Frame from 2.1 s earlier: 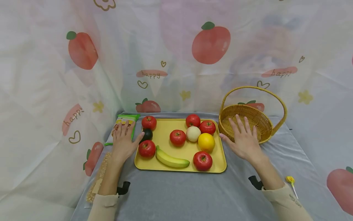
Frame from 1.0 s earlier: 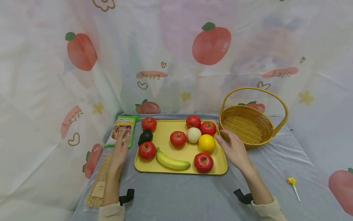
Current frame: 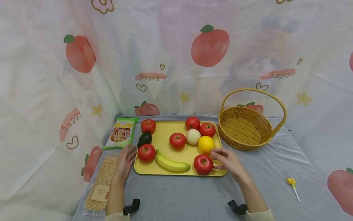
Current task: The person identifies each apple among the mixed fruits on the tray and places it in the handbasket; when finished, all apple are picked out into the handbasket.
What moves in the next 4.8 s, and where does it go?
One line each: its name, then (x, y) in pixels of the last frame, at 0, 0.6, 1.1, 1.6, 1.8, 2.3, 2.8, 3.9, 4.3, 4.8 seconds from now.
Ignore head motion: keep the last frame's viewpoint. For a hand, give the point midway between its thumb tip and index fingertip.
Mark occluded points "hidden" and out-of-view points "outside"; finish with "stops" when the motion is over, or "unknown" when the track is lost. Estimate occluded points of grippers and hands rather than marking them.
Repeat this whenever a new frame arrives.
red apple: (203, 165) (203, 165) (203, 164) (205, 164) (205, 164) (212, 154) (221, 142) (231, 127) (233, 123) (234, 118)
left hand: (136, 145) (142, 154) stops
right hand: (217, 152) (213, 158) (212, 158) (214, 158) (215, 158) (222, 148) (231, 136) (242, 122) (243, 117) (245, 112)

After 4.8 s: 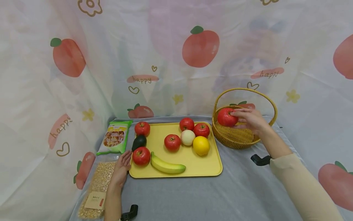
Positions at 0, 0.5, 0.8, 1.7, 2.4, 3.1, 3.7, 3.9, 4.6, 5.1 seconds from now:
right hand: (237, 111) (235, 109) (234, 108) (235, 110) (238, 111) (234, 115) (236, 112) (236, 111) (232, 112) (220, 117)

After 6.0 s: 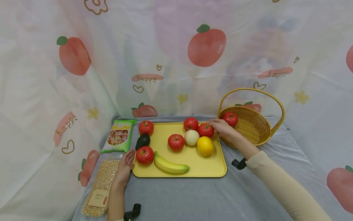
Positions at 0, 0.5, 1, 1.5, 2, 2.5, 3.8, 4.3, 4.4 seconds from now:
red apple: (206, 131) (205, 131) (204, 130) (203, 129) (205, 126) (211, 124) (226, 122) (231, 123) (232, 124)
right hand: (213, 122) (213, 124) (211, 124) (211, 123) (214, 120) (220, 117) (236, 115) (241, 118) (242, 118)

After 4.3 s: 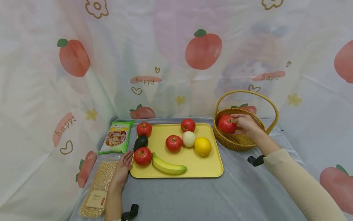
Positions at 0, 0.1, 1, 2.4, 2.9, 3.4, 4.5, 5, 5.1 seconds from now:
right hand: (237, 119) (238, 119) (235, 124) (234, 124) (236, 114) (227, 112) (207, 115) (202, 117) (200, 117)

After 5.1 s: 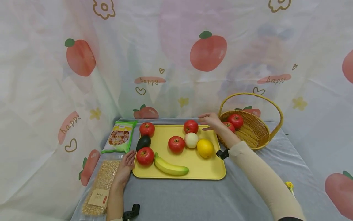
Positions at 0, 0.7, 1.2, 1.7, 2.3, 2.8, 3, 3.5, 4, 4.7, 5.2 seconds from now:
red apple: (190, 127) (190, 127) (191, 127) (191, 126) (193, 125) (195, 122) (196, 122) (199, 121) (202, 120) (208, 121) (213, 122)
right hand: (204, 118) (200, 120) (196, 122) (197, 123) (200, 121) (203, 117) (205, 117) (207, 116) (211, 115) (217, 116) (223, 117)

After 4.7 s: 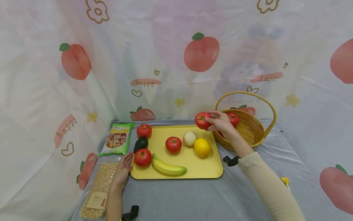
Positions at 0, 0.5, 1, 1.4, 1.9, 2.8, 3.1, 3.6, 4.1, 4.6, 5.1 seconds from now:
red apple: (203, 120) (208, 121) (212, 122) (216, 123) (222, 125) (230, 132) (231, 132) (233, 134) (233, 137) (228, 135) (226, 134)
right hand: (213, 115) (218, 116) (223, 116) (226, 117) (232, 119) (239, 125) (240, 126) (241, 127) (242, 131) (238, 130) (235, 132)

